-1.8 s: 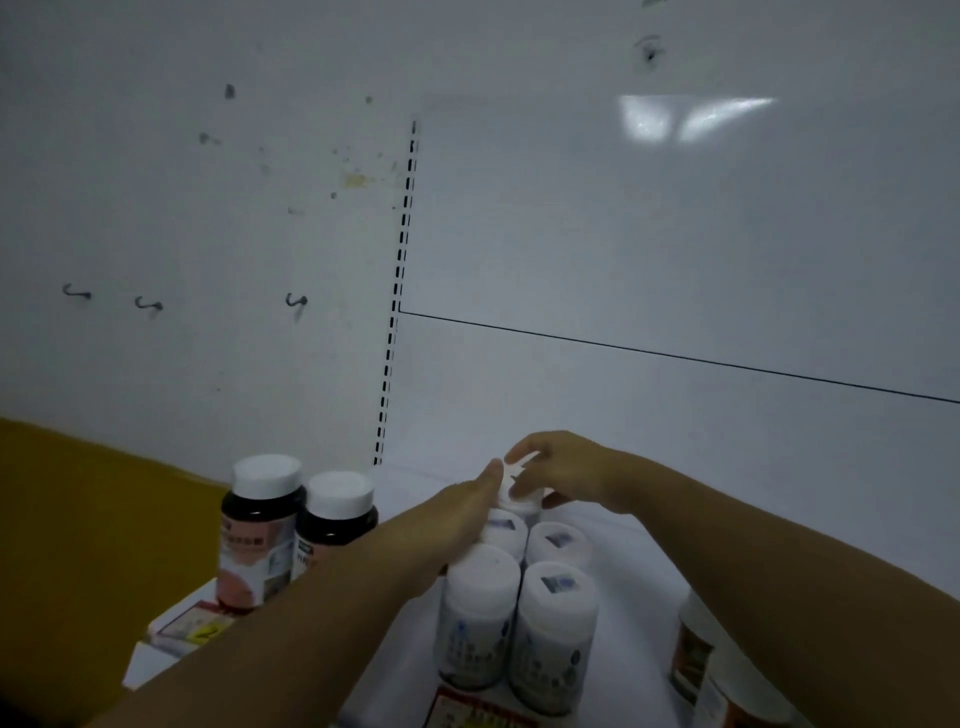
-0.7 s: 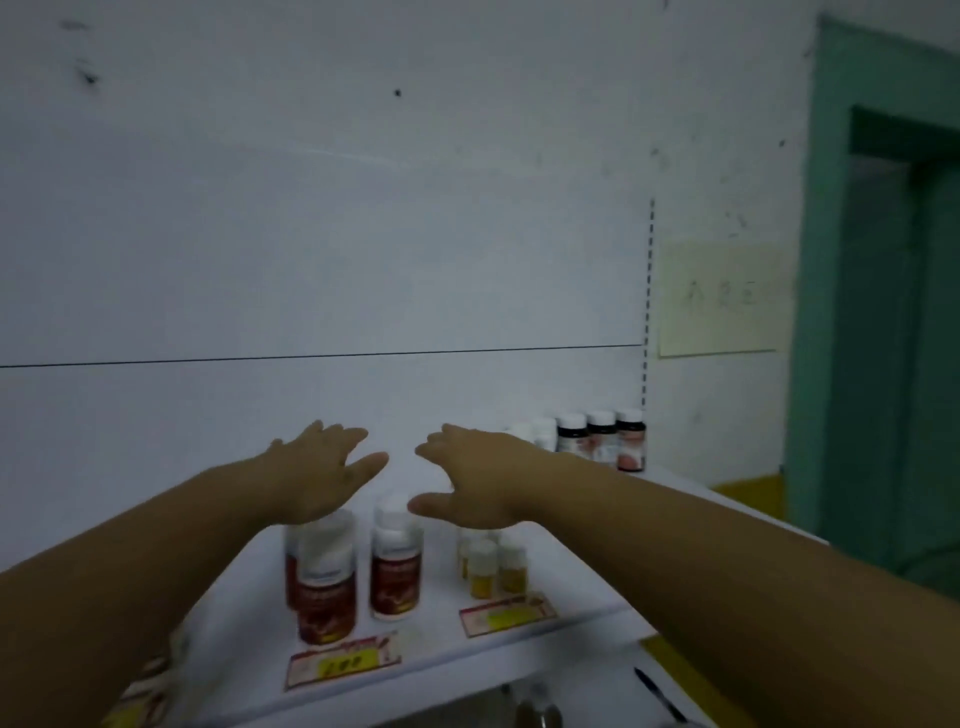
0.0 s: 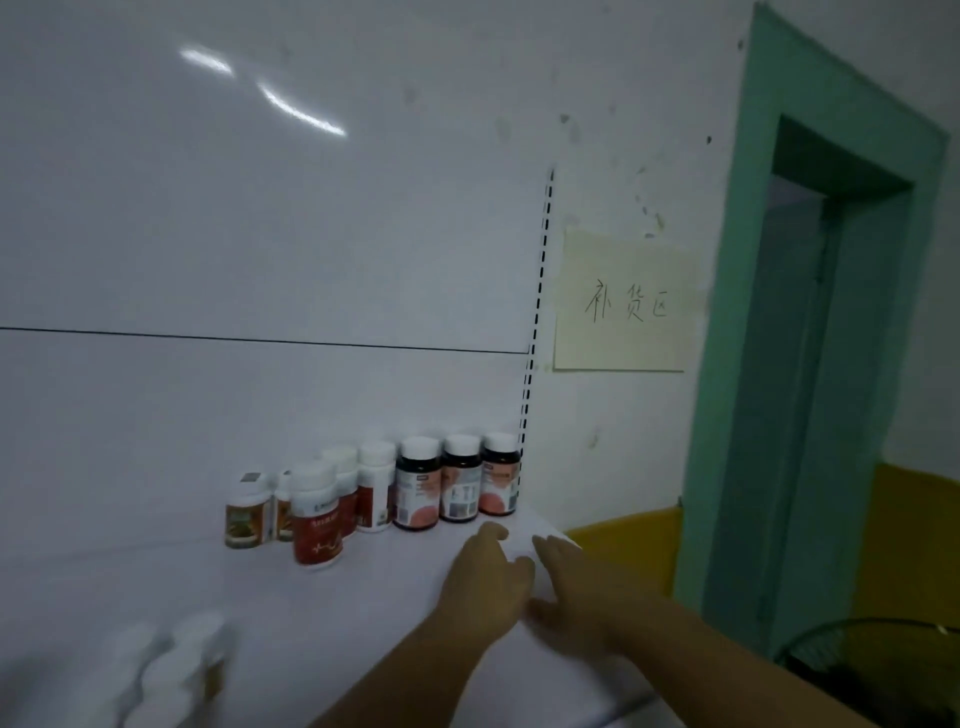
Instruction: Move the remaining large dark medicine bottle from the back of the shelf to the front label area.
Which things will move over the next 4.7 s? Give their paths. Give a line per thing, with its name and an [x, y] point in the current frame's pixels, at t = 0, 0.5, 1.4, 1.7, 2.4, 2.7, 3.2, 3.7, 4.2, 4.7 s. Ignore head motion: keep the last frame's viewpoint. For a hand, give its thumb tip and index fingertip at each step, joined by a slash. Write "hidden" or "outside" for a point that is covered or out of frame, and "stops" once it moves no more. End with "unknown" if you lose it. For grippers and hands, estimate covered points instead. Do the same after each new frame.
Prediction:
large dark bottle with pink label: [461, 479] [483, 469] [486, 471] [492, 472] [501, 499] [419, 535] hidden hidden hidden hidden
large dark bottle with pink label: [499, 474] [519, 464] [524, 471] [528, 476] [529, 488] [489, 494] hidden hidden hidden hidden
left hand: [526, 557]/[507, 527] [512, 507]/[473, 476] [502, 497]/[457, 462] [510, 495]/[479, 462] [517, 467]/[492, 465] [442, 473]/[406, 466] unknown
right hand: [515, 591]/[530, 521] [505, 481]/[523, 466] [523, 448]/[524, 448] [528, 447]/[527, 446] [516, 441]/[516, 438] [465, 422]/[441, 455] unknown

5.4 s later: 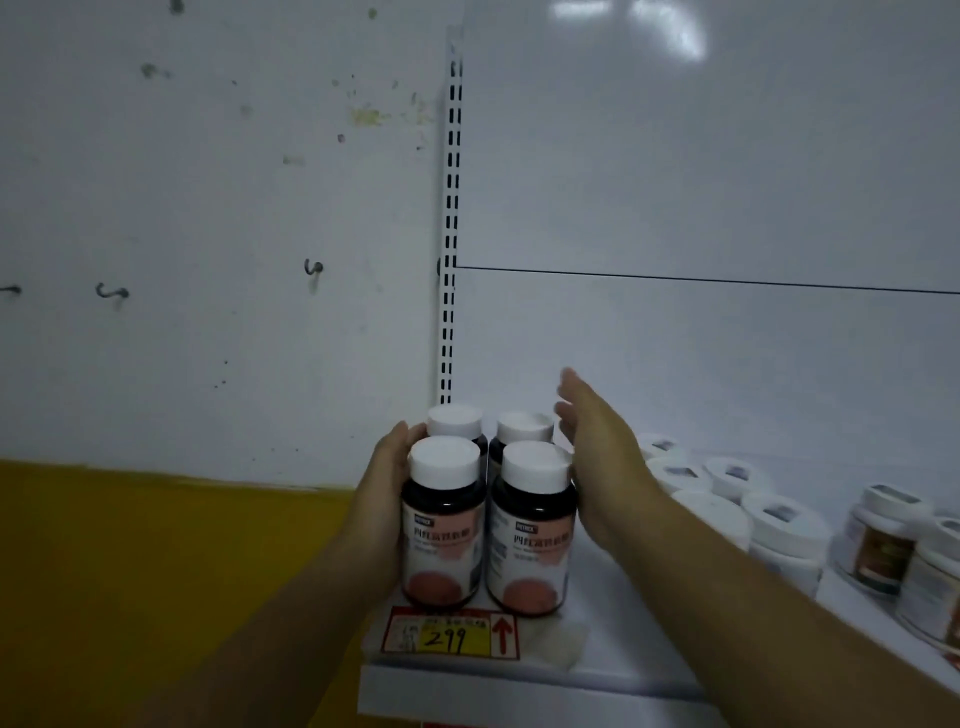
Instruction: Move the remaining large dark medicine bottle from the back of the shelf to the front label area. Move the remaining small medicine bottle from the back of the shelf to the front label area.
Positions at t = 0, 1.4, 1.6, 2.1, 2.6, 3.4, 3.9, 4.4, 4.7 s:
left hand: [408, 427]/[469, 435] [785, 313]/[637, 330] outside/[883, 382] outside outside outside outside outside outside
right hand: [557, 375]/[542, 385] [724, 410]/[716, 353] outside outside outside outside outside outside outside

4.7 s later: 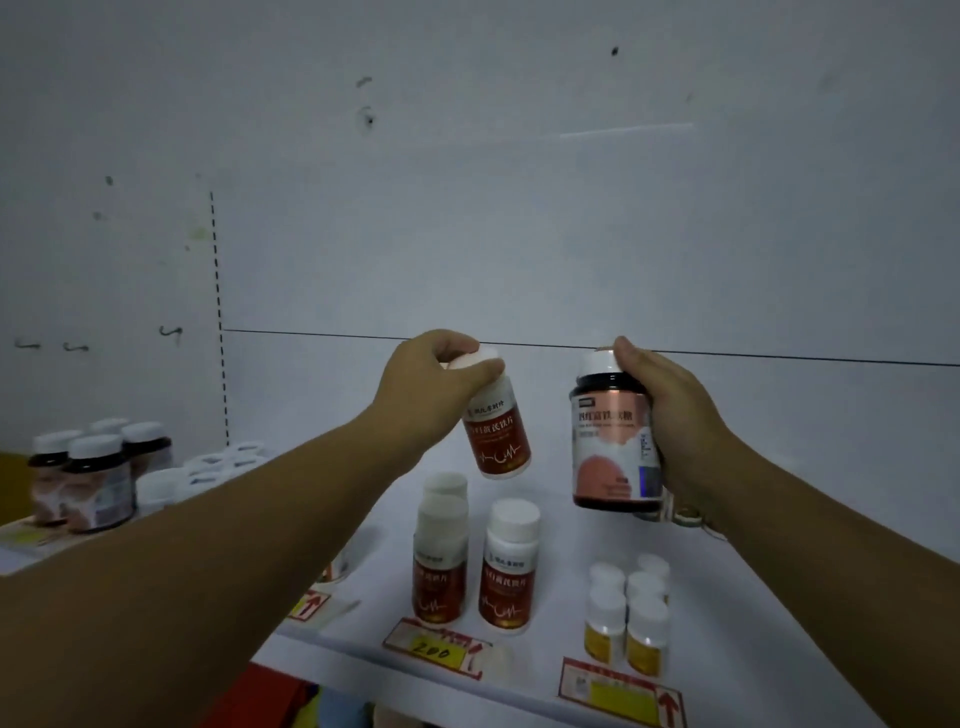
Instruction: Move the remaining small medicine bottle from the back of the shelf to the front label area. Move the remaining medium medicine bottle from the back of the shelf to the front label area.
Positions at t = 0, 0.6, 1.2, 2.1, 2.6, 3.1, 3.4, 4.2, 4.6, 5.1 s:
large dark bottle with pink label: [615, 435] [573, 395] [165, 371] [132, 389] [125, 410] [110, 409] hidden hidden hidden hidden
white bottle with red label: [492, 417] [498, 508] hidden hidden hidden hidden hidden hidden hidden hidden
left hand: [493, 358]/[481, 346] [524, 489]/[516, 462] [191, 364]/[207, 360] [75, 420]/[117, 429] unknown
right hand: [608, 341]/[596, 368] [564, 326]/[559, 341] [166, 297]/[196, 312] [141, 368]/[160, 352] [144, 411]/[163, 410] [148, 391]/[187, 382] [171, 391]/[213, 361] [499, 662]/[573, 566] [679, 565]/[704, 527] [703, 494]/[687, 471]

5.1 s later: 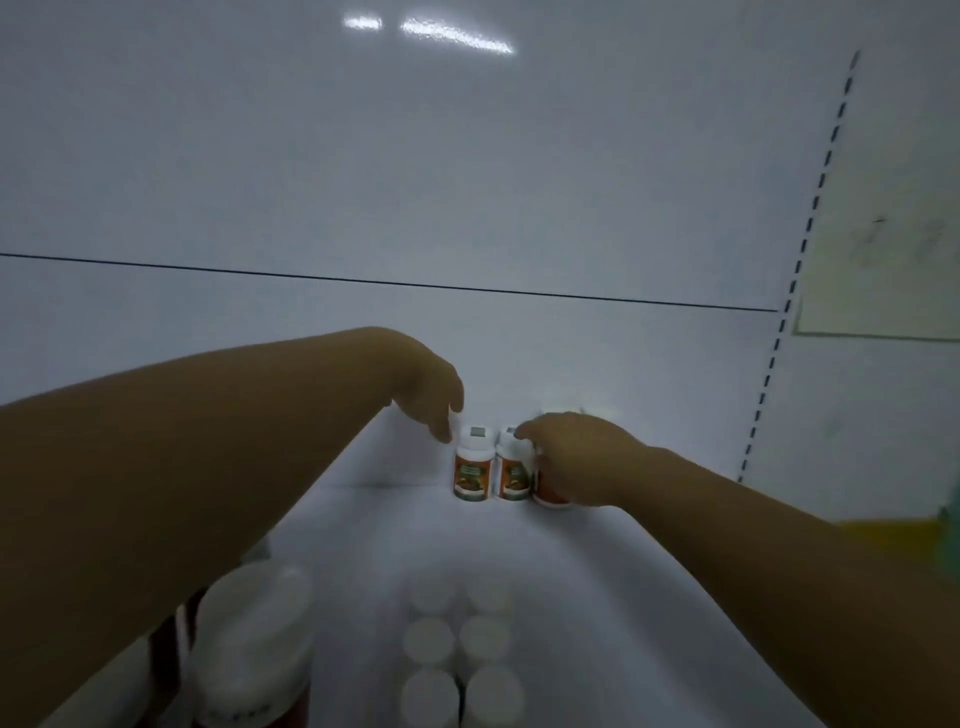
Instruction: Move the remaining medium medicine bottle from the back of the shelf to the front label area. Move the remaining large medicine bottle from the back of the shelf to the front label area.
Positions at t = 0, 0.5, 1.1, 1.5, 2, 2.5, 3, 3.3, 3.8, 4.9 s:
red-label bottle with cream cap: [552, 483] [552, 483] [552, 483] [552, 483] [552, 483] [552, 483] [552, 483] [552, 483] [561, 441] [602, 465]
white bottle with red label: [595, 446] [595, 446] [595, 446] [595, 446] [595, 446] [595, 446] [595, 446] [595, 446] [595, 446] [648, 450]
small bottle with orange-green label: [473, 464] [469, 469] [226, 371] outside outside outside outside hidden hidden hidden
small bottle with orange-green label: [514, 465] [513, 471] [316, 381] outside outside outside outside hidden hidden hidden
left hand: [453, 434]/[459, 400] [485, 448]/[464, 436] [230, 308]/[216, 303] outside outside outside [50, 366]/[91, 354] [264, 349]/[281, 349] [610, 475]/[568, 439] [659, 469]/[618, 445]
right hand: [539, 468]/[517, 439] [499, 444]/[506, 437] [286, 326]/[315, 329] outside outside outside [240, 430]/[301, 355] [527, 386]/[550, 328] [596, 472]/[621, 447] [671, 416]/[625, 428]

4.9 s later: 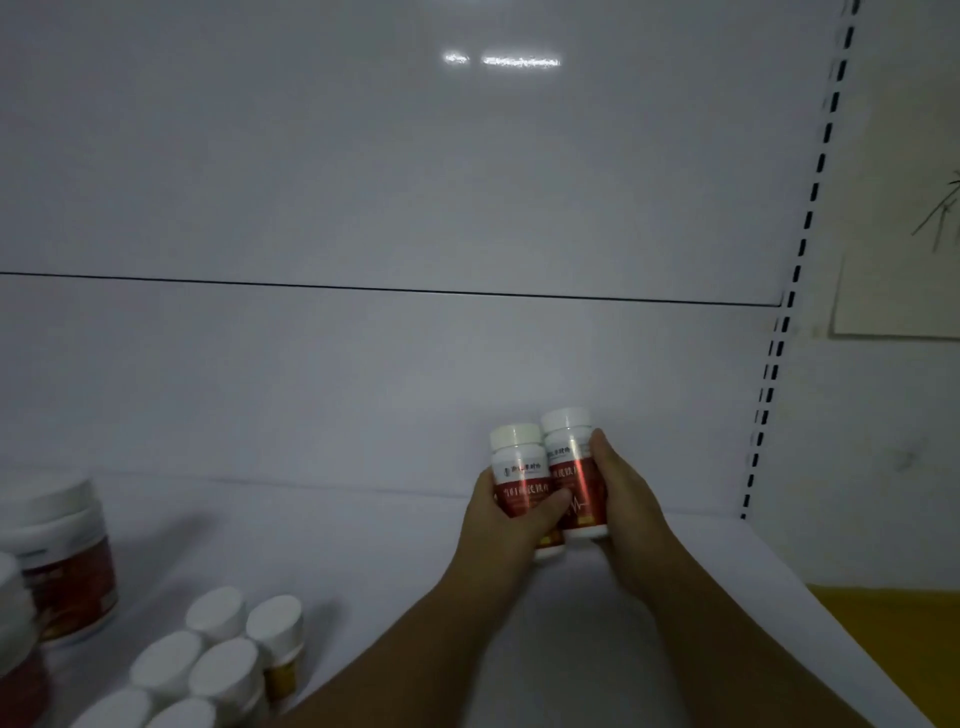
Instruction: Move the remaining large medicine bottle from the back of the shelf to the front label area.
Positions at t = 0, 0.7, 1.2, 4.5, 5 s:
red-label bottle with cream cap: [525, 486] [180, 341] outside [28, 484] [18, 489]
white bottle with red label: [574, 473] [282, 385] [98, 516] [119, 506] [119, 506]
left hand: [570, 497]/[538, 464] [169, 298]/[181, 291] outside outside outside
right hand: [587, 432]/[557, 446] [226, 289]/[256, 307] [40, 460]/[97, 459] outside/[5, 468] outside/[81, 385]

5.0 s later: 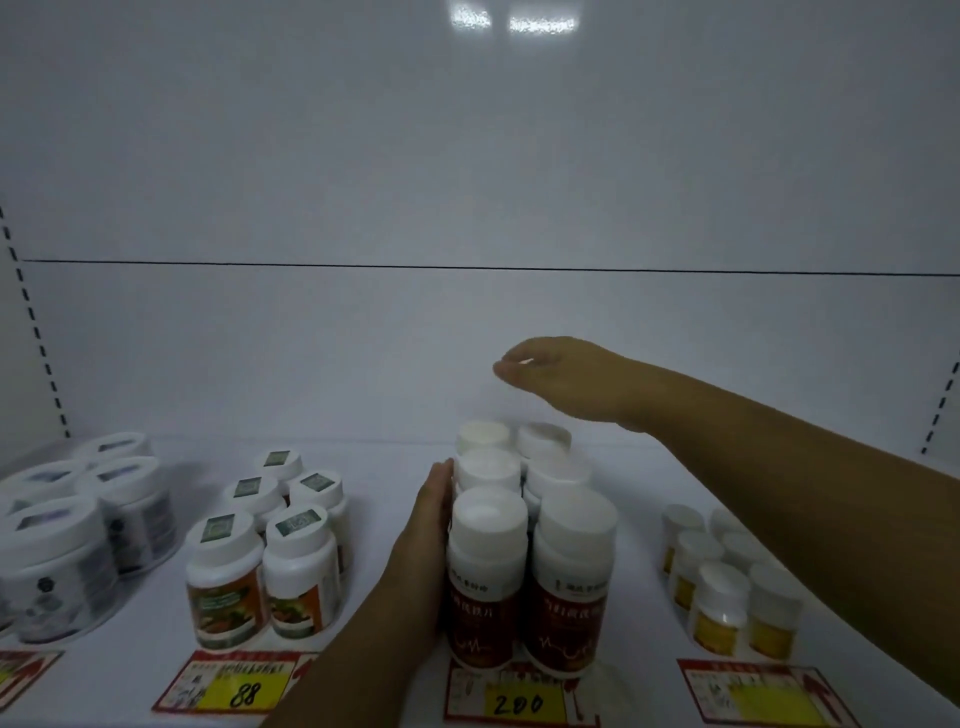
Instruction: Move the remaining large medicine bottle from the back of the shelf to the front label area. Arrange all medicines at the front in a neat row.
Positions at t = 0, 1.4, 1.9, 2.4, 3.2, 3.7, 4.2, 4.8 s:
left hand: [447, 458]/[517, 472] [820, 616]/[757, 443] [708, 505]/[668, 487] [725, 510]/[674, 494] [400, 463]/[392, 387] [213, 459]/[234, 411] [236, 470]/[309, 490] [257, 484]/[293, 477]
right hand: [490, 362]/[497, 358] [779, 442]/[754, 446] [755, 485]/[714, 523] [755, 489]/[689, 500] [483, 527]/[502, 408] [212, 554]/[293, 459] [297, 508]/[339, 458] [295, 516]/[342, 459]

